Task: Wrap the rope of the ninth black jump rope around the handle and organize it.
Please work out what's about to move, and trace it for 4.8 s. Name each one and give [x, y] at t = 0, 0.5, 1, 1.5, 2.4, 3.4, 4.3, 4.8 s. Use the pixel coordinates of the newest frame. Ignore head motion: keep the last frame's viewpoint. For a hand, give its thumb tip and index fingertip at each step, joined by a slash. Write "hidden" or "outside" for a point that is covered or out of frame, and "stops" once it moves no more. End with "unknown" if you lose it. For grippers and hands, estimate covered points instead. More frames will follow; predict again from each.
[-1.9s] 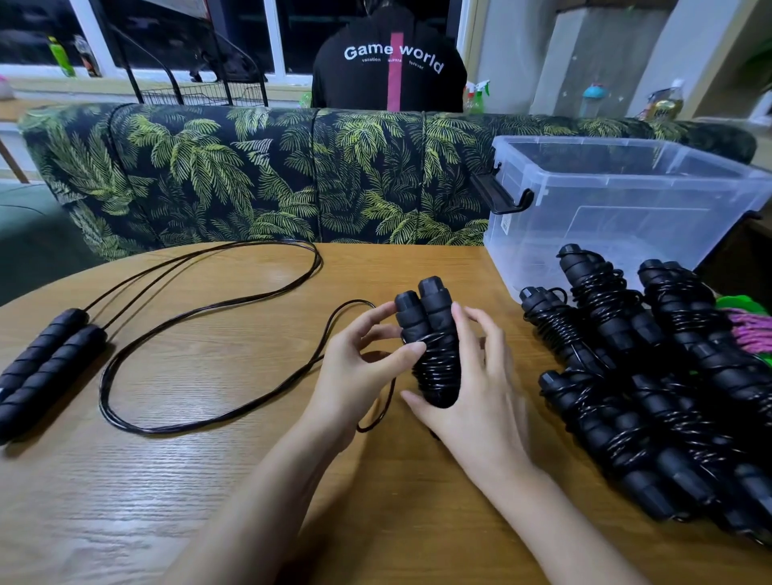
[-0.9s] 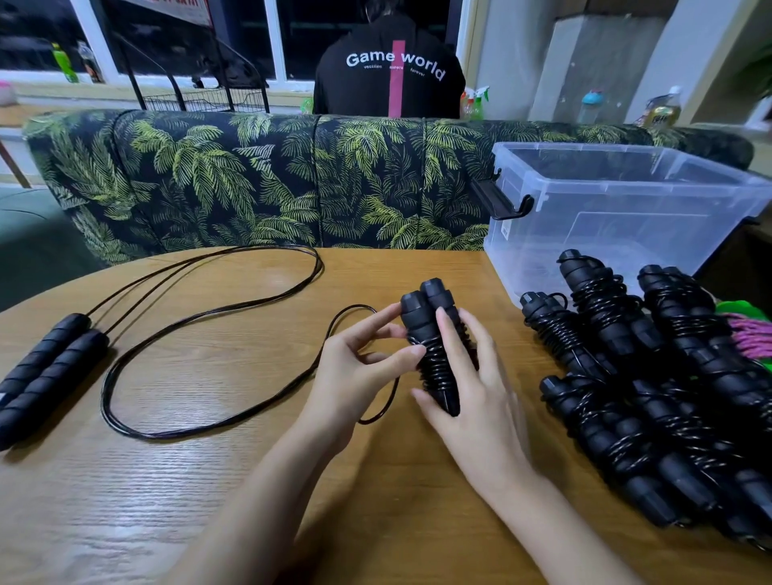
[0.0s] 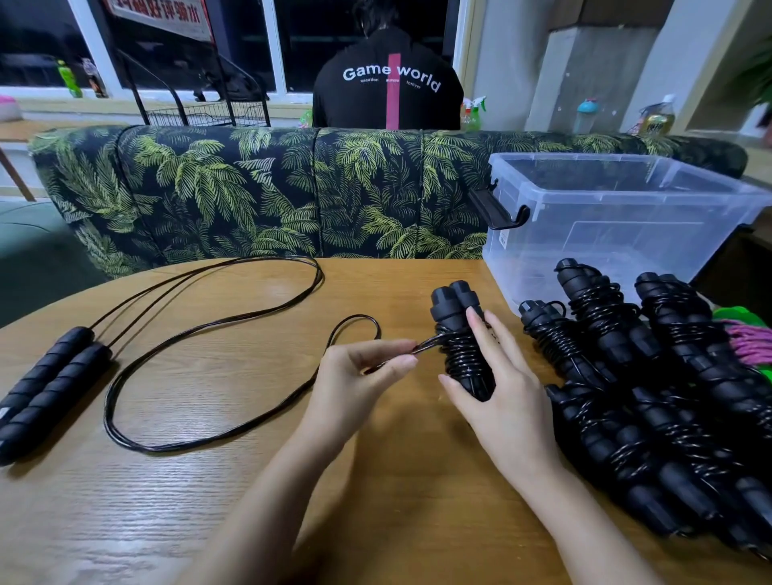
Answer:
black jump rope with foam handles: [464, 341] [438, 361] [427, 356] [441, 353] [415, 380] [424, 386] [423, 380] [488, 314]
left hand: [418, 357]/[419, 345] [409, 356]/[410, 328] [408, 349]/[407, 321] [429, 363]/[422, 328] [394, 338]/[369, 343] [373, 350]/[393, 350] [380, 351]/[403, 350] [418, 392]/[404, 341]
right hand: [438, 378]/[468, 307] [420, 395]/[436, 323] [429, 381]/[433, 320] [417, 397]/[454, 311] [383, 418]/[407, 333] [402, 423]/[410, 341] [398, 414]/[419, 330] [476, 331]/[506, 270]

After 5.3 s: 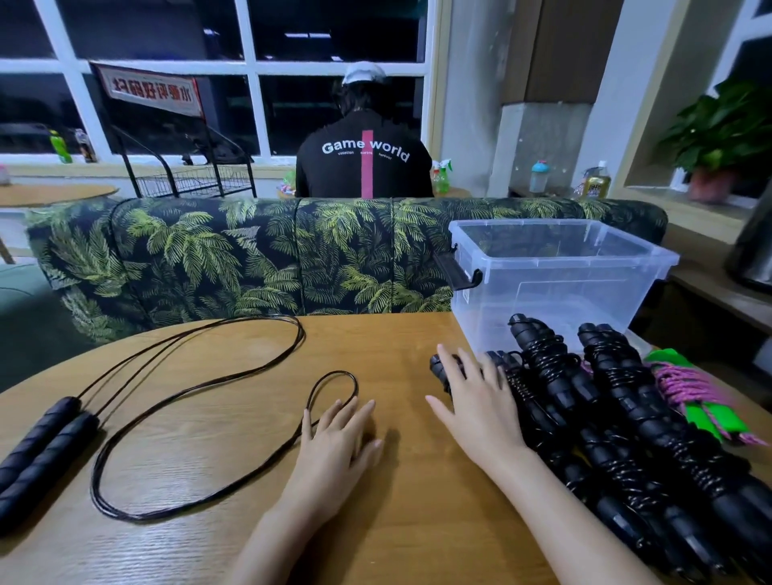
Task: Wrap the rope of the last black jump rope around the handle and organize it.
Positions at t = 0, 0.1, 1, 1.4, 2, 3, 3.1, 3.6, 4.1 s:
black jump rope with foam handles: [444, 373] [448, 374] [481, 385] stops
black jump rope with foam handles: [42, 458] [42, 458] [13, 459] [104, 460] [235, 518] [246, 509] [247, 507] [264, 498] [226, 524]
left hand: [379, 435]/[372, 392] [364, 424]/[360, 384] [67, 474]/[49, 437] [117, 506]/[125, 453] [227, 558]/[249, 497] [233, 545]/[231, 500] [232, 540]/[230, 487] [262, 536]/[273, 458] [212, 562]/[234, 490]
right hand: [426, 389]/[444, 337] [413, 388]/[425, 337] [146, 531]/[169, 504] [321, 423]/[325, 417] [319, 499]/[304, 476] [339, 468]/[338, 470] [340, 465]/[338, 464] [335, 460]/[305, 421] [331, 473]/[324, 464]

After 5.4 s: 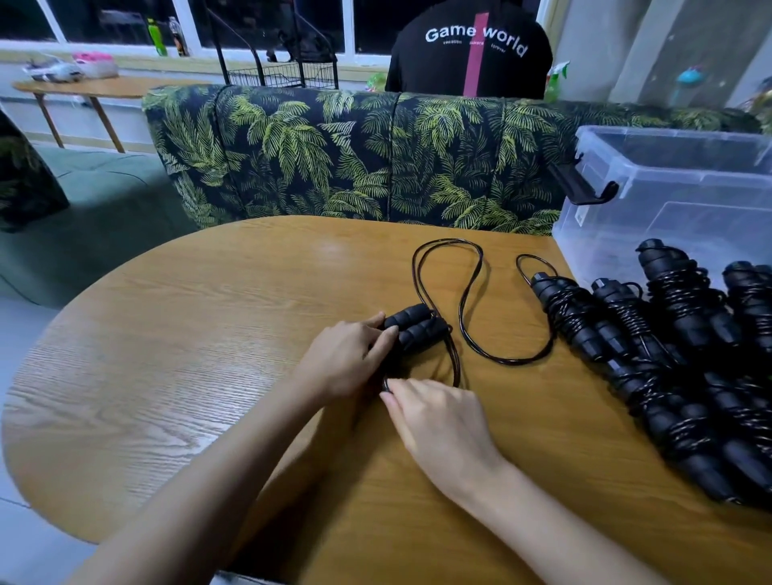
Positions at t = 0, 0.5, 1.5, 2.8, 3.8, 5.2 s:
black jump rope with foam handles: [396, 340] [392, 338] [358, 331] [396, 316] [392, 307] [392, 338]
left hand: [405, 333]/[390, 346] [394, 362]/[395, 328] [351, 365]/[357, 307] [390, 349]/[367, 286] [403, 339]/[377, 282] [393, 372]/[366, 322]
right hand: [384, 390]/[389, 397] [441, 387]/[459, 396] [454, 341]/[480, 366] [406, 353]/[398, 365] [469, 370]/[472, 374] [421, 334]/[423, 350]

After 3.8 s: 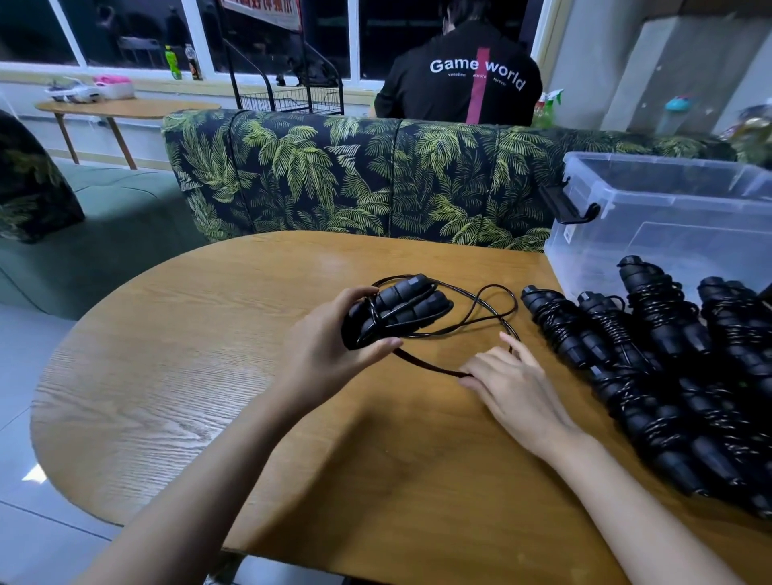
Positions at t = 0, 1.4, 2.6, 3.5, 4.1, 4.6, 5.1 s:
black jump rope with foam handles: [391, 314] [390, 342] [390, 314] [352, 307] [377, 348] [362, 292] [380, 298]
left hand: [400, 341]/[378, 291] [391, 375]/[367, 328] [396, 338]/[380, 286] [357, 334]/[346, 278] [374, 384]/[357, 330] [389, 322]/[339, 274] [388, 315]/[367, 302]
right hand: [461, 373]/[465, 378] [417, 337]/[418, 352] [448, 374]/[451, 376] [460, 327]/[471, 350] [397, 287]/[414, 311] [389, 348]/[387, 370] [382, 319]/[442, 283]

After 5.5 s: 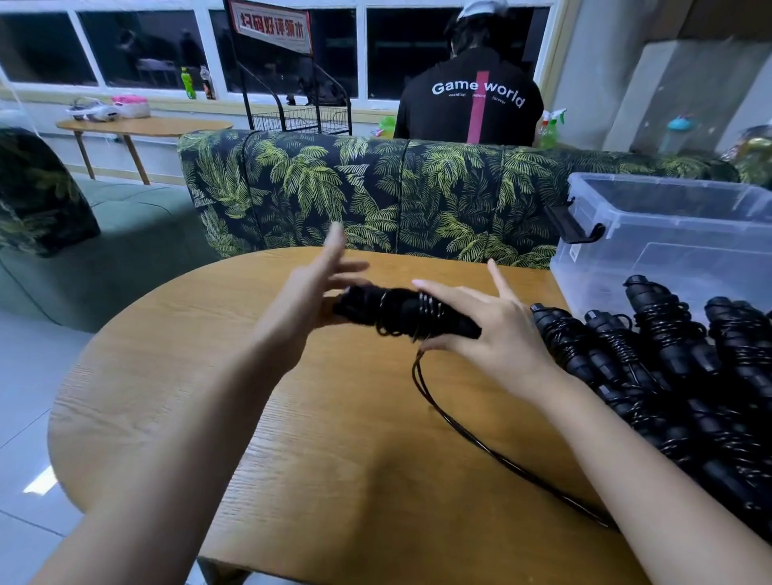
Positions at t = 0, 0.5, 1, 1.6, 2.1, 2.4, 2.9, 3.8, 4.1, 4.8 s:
black jump rope with foam handles: [407, 314] [456, 287] [492, 302] [498, 330] [501, 334] [505, 337] [498, 346] [488, 333] [484, 336] [474, 341]
left hand: [343, 231]/[379, 271] [448, 326]/[445, 303] [469, 325]/[470, 313] [492, 362]/[479, 352] [447, 373]/[442, 375] [398, 329]/[406, 332] [366, 351]/[368, 348] [484, 346]/[467, 310] [472, 351]/[482, 318] [470, 344]/[460, 311]
right hand: [414, 338]/[413, 272] [458, 296]/[472, 257] [506, 306]/[509, 282] [474, 366]/[501, 301] [489, 364]/[502, 304] [494, 364]/[506, 303] [493, 375]/[501, 317] [474, 362]/[496, 299] [471, 370]/[491, 308] [463, 368]/[485, 315]

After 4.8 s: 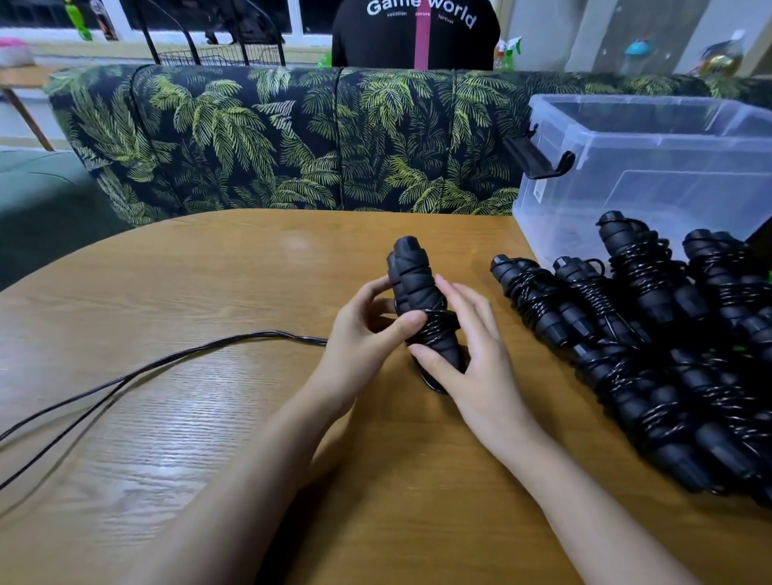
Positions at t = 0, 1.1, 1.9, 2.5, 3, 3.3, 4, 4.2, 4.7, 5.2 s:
right hand: [413, 346]/[437, 276] [400, 347]/[446, 279] [411, 351]/[446, 300] [404, 350]/[433, 289] [414, 341]/[454, 273] [417, 343]/[460, 269] [433, 332]/[445, 271] [412, 341]/[445, 274] [413, 349]/[456, 274] [412, 350]/[442, 279]

